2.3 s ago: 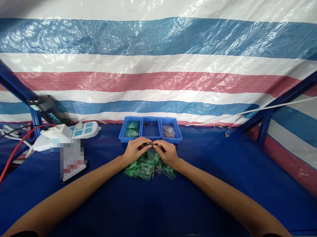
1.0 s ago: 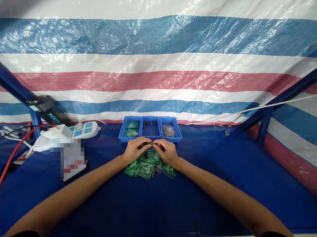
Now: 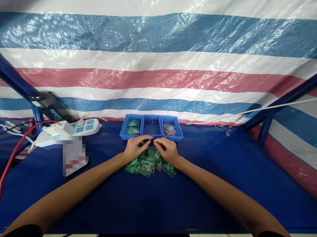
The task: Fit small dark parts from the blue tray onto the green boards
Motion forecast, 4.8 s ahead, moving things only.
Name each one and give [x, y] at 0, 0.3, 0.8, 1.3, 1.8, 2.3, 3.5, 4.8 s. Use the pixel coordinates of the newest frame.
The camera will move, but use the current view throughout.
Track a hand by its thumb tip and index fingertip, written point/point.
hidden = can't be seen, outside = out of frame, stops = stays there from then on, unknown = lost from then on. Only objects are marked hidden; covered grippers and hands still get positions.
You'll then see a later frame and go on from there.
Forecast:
left hand: [150, 142]/[152, 138] [150, 143]/[152, 139] [151, 144]/[153, 141] [151, 145]/[150, 144] [152, 145]/[151, 144] [152, 145]/[151, 145] [152, 147]/[150, 146] [149, 142]/[151, 139]

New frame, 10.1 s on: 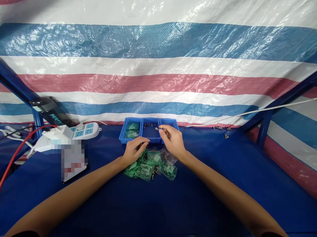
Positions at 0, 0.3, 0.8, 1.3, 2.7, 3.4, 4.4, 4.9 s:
small clear plastic bag: [168, 157] [168, 157] [166, 155] [166, 152] [151, 149] stops
right hand: [162, 131]/[159, 129] [164, 143]/[165, 145] [167, 158]/[171, 156] [165, 157]/[172, 154] [154, 144]/[153, 145] stops

